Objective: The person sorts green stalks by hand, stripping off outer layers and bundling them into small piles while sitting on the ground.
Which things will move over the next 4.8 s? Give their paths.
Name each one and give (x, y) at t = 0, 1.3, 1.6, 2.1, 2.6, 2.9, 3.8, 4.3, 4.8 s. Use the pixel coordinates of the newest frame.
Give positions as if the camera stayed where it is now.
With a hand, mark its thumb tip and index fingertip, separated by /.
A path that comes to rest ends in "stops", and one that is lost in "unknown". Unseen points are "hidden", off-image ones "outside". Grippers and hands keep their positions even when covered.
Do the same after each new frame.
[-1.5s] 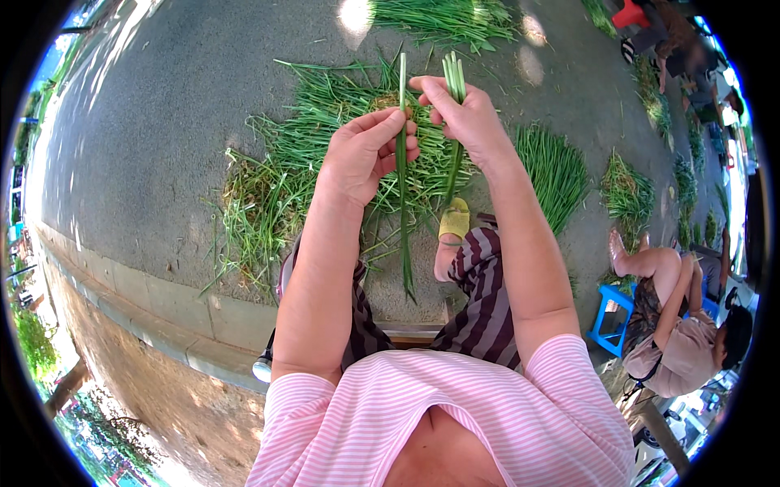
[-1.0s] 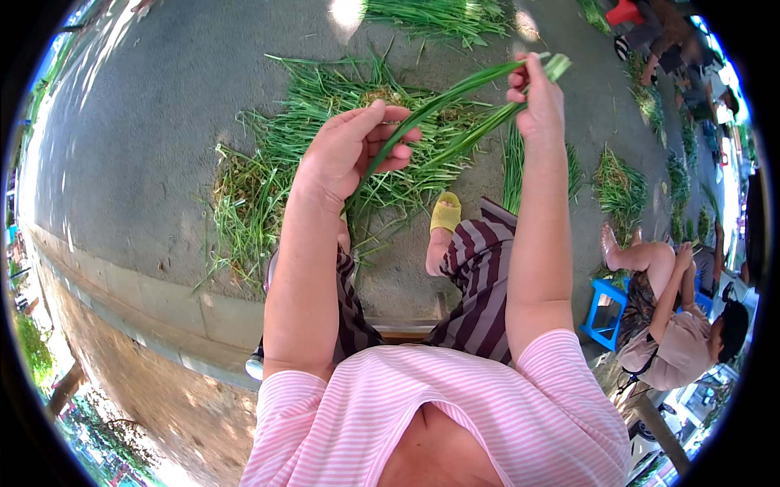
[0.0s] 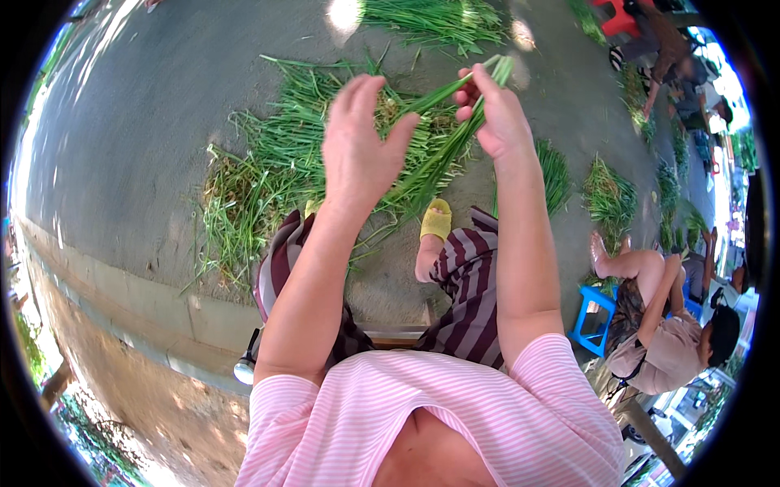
small bunch of green stalks: (461, 136) (451, 160) (448, 158) (439, 148) (425, 157) (433, 155) (410, 149) (415, 147) (506, 127)
single green stalk: (427, 102) (398, 125) (343, 110) (148, 210) (357, 111) (297, 105) (285, 142) (364, 122) (487, 83)
left hand: (407, 115)/(382, 84) (404, 130)/(389, 128) (358, 104)/(345, 108) (155, 185)/(144, 188) (402, 103)/(393, 102) (336, 89)/(330, 92) (278, 133)/(290, 134) (342, 135)/(343, 129) (285, 147)/(285, 142)
right hand: (478, 66)/(461, 76) (422, 86)/(416, 113) (418, 82)/(410, 112) (431, 73)/(411, 89) (406, 84)/(397, 107) (415, 81)/(400, 95) (370, 103)/(370, 113) (410, 76)/(393, 88) (570, 118)/(555, 107)

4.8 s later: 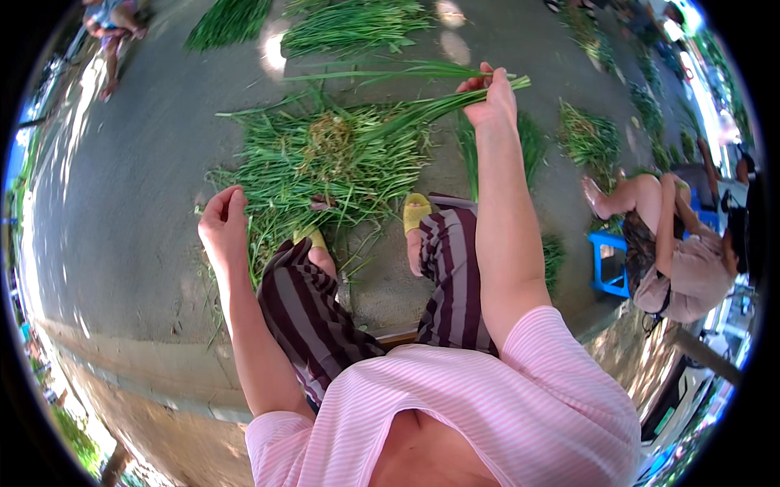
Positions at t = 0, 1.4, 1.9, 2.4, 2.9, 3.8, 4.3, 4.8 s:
small bunch of green stalks: (441, 106) (509, 273) hidden hidden hidden hidden hidden hidden
thick bunch of green stalks: hidden hidden hidden hidden (507, 191) (512, 190) (511, 187) (495, 180)
left hand: (241, 192)/(242, 187) (391, 225)/(387, 218) (398, 231)/(396, 220) (391, 236)/(392, 219) (386, 241)/(385, 221) (387, 243)/(385, 223) (388, 243)/(388, 223) (395, 241)/(395, 217)
right hand: (501, 73)/(481, 69) (493, 286)/(491, 282) (495, 294)/(497, 282) (493, 227)/(501, 226) (487, 212)/(503, 216) (501, 200)/(500, 208) (508, 197)/(501, 205) (490, 192)/(484, 201)

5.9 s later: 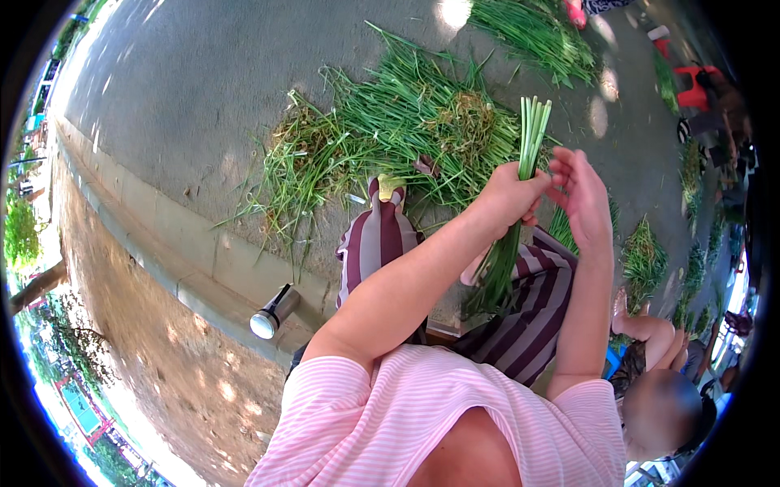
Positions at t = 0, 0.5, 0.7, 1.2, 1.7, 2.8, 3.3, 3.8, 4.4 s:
thick bunch of green stalks: (514, 205) (506, 191) (506, 193) (496, 182) (438, 135) (456, 157) (469, 170) (446, 150) (460, 172)
single green stalk: hidden hidden hidden (534, 159) (572, 141) (563, 148) (573, 152) (567, 180) (589, 191)
left hand: (550, 176)/(548, 185) (549, 169)/(551, 180) (549, 174)/(552, 181) (533, 149)/(538, 154) (470, 108)/(473, 109) (499, 146)/(495, 142) (515, 170)/(509, 168) (490, 137)/(485, 136) (504, 149)/(503, 155)
right hand: (585, 153)/(557, 152) (554, 114)/(529, 110) (558, 120)/(535, 110) (562, 117)/(550, 112) (635, 129)/(627, 124) (622, 118)/(613, 109) (625, 119)/(616, 110) (598, 115)/(585, 110) (614, 121)/(599, 113)

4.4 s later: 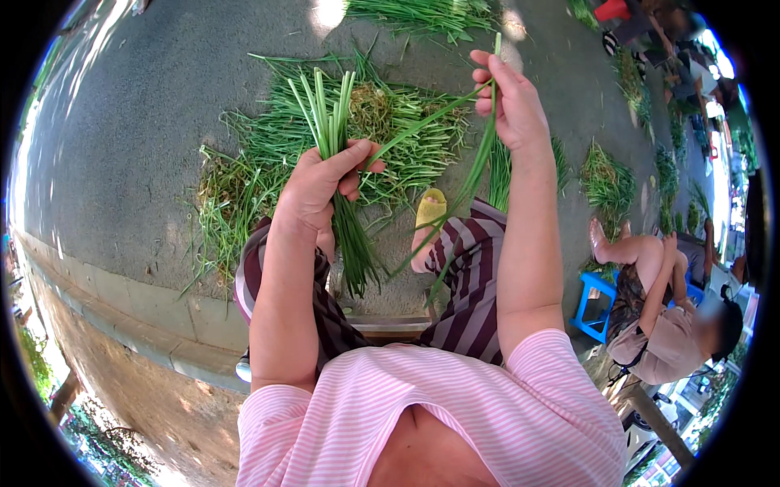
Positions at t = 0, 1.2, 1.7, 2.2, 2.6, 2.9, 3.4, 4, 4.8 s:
thick bunch of green stalks: (336, 180) (345, 164) (334, 159) (338, 159) (360, 173) (357, 174) (356, 165) (222, 160) (286, 146)
single green stalk: (485, 146) (417, 153) (432, 155) (421, 155) (416, 152) (409, 153) (399, 144) (468, 132) (473, 124)
left hand: (365, 143)/(372, 147) (382, 143)/(380, 139) (368, 131)/(364, 130) (367, 136)/(365, 134) (401, 148)/(394, 147) (395, 147)/(394, 150) (391, 142)/(390, 143) (242, 121)/(240, 120) (312, 114)/(314, 113)
right hand: (494, 58)/(475, 57) (404, 86)/(384, 95) (397, 89)/(381, 100) (403, 87)/(390, 105) (406, 83)/(394, 99) (402, 83)/(391, 99) (415, 77)/(401, 90) (543, 68)/(525, 64) (510, 57)/(489, 58)

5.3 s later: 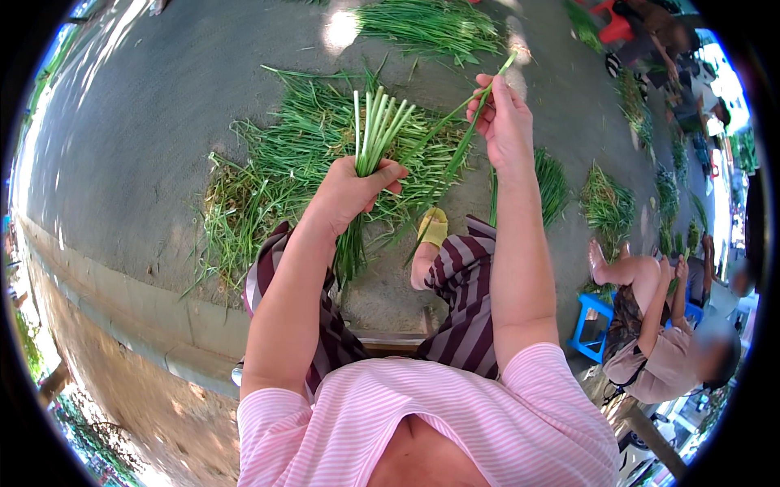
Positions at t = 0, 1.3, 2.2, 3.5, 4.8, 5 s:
thick bunch of green stalks: (363, 180) (218, 171) (345, 174) (281, 163) (361, 176) (362, 176)
single green stalk: (463, 144) (473, 153) (416, 170) (515, 142) (425, 165) (428, 165)
left hand: (398, 168)/(400, 174) (242, 135)/(245, 135) (380, 155)/(371, 142) (301, 122)/(303, 123) (400, 160)/(405, 160) (398, 154)/(404, 157)
right hand: (499, 78)/(479, 80) (552, 103)/(539, 95) (384, 118)/(372, 125) (574, 107)/(563, 106) (398, 103)/(388, 122) (401, 105)/(392, 116)

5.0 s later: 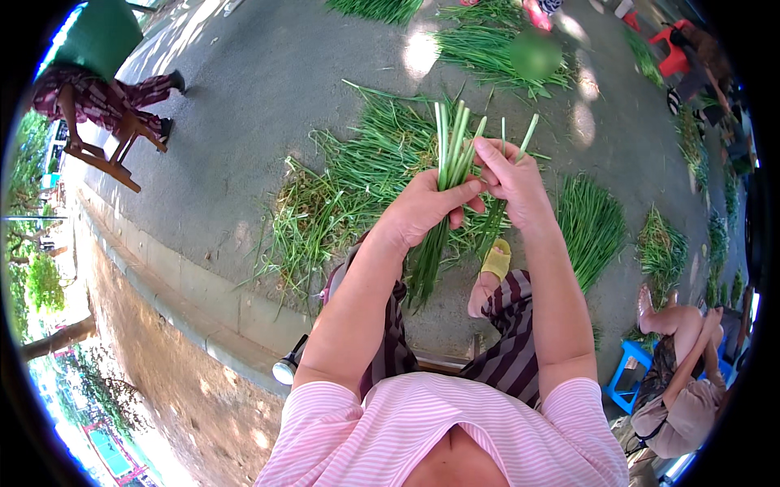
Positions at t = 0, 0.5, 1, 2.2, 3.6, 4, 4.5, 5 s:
thick bunch of green stalks: (444, 201) (417, 186) (382, 179) (432, 187) (434, 198) (430, 207) (438, 207) (438, 197)
single green stalk: (503, 197) (522, 187) (569, 184) (517, 190) (540, 182) (548, 187) (530, 187) (515, 195)
single green stalk: (457, 177) (475, 163) (527, 161) (485, 187) (522, 185) (548, 190) (507, 186) (486, 194)
left hand: (478, 185)/(482, 188) (434, 155)/(441, 157) (397, 141)/(403, 142) (467, 178)/(461, 177) (473, 187)/(468, 187) (464, 174)/(473, 184) (478, 177)/(482, 187) (479, 182)/(477, 184)
right hand: (484, 139)/(474, 147) (515, 126)/(504, 132) (600, 125)/(589, 127) (489, 142)/(488, 151) (530, 124)/(524, 135) (556, 122)/(548, 131) (512, 130)/(508, 141) (486, 144)/(486, 156)

